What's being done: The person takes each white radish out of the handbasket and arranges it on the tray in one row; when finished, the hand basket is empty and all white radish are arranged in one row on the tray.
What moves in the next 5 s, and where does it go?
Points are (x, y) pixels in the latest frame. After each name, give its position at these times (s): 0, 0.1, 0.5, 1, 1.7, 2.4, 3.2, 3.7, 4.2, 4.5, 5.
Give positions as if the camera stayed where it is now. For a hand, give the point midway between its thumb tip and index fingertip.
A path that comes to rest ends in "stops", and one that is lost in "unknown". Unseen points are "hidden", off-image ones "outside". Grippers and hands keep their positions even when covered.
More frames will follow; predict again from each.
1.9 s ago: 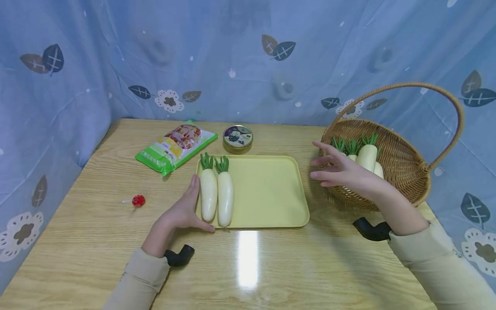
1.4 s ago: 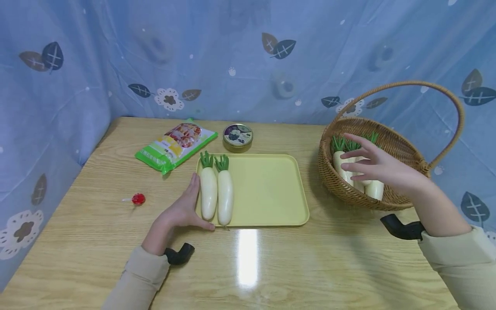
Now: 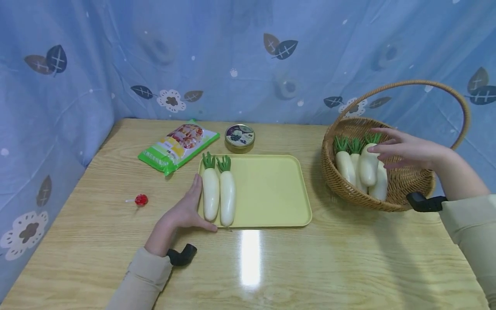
white radish with green leaves: (369, 163) (369, 163) (369, 163) (369, 163) (369, 164) (374, 157) (372, 157) (367, 166) (355, 177) (346, 181) (320, 185)
right hand: (375, 138) (375, 137) (377, 137) (371, 144) (369, 152) (375, 145) (372, 141) (369, 149) (359, 159) (347, 163) (318, 169)

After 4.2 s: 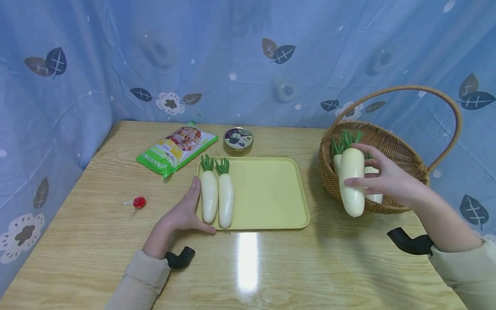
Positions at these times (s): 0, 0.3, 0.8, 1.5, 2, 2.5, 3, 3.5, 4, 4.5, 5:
white radish with green leaves: (352, 178) (343, 182) (318, 186) (278, 192) (260, 194) (249, 195) (243, 197) stops
right hand: (355, 161) (344, 165) (316, 171) (276, 180) (257, 184) (246, 184) (240, 186) (237, 186) (240, 187) stops

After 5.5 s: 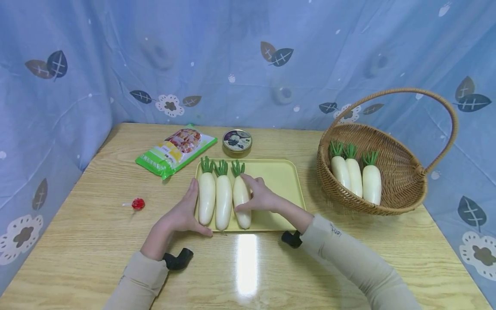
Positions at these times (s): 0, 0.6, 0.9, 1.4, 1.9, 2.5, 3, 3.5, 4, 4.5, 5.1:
right hand: (239, 191) (255, 182) (266, 179) (293, 169) (331, 156) (357, 152) (368, 153) (372, 156) (375, 161) (368, 169) (366, 173)

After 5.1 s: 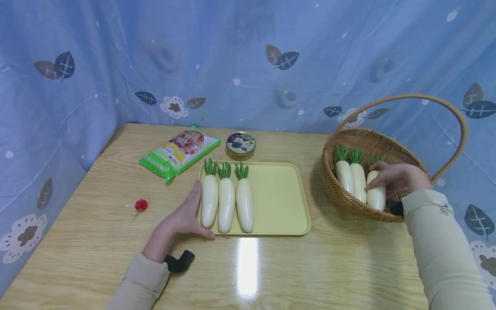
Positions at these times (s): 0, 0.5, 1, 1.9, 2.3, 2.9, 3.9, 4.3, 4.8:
white radish with green leaves: (377, 189) (383, 183) (383, 173) (381, 177) (372, 181) (353, 195) (306, 206) (295, 206) (282, 209)
right hand: (371, 178) (376, 169) (378, 158) (376, 157) (368, 160) (350, 174) (303, 190) (293, 191) (279, 193)

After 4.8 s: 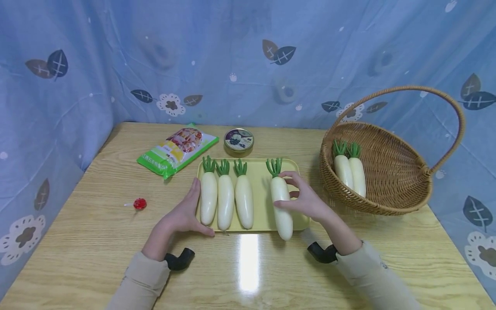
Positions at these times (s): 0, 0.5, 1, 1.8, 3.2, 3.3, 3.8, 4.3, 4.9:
white radish with green leaves: (281, 205) (273, 204) (266, 201) (259, 199) stops
right hand: (278, 190) (271, 190) (263, 187) (255, 185) (259, 182) (260, 182) (272, 179) (287, 175) (312, 167)

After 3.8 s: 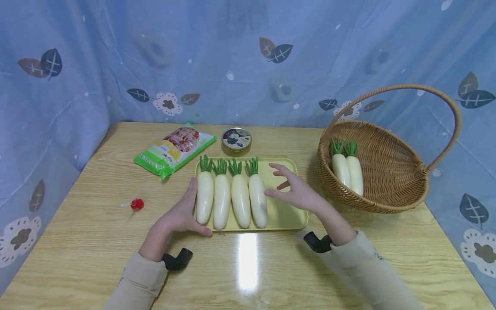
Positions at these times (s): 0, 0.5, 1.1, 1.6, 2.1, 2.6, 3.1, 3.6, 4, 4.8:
right hand: (269, 178) (284, 174) (309, 166) (336, 154) (356, 140) (366, 129) (361, 134) (359, 146) (355, 154) (353, 163)

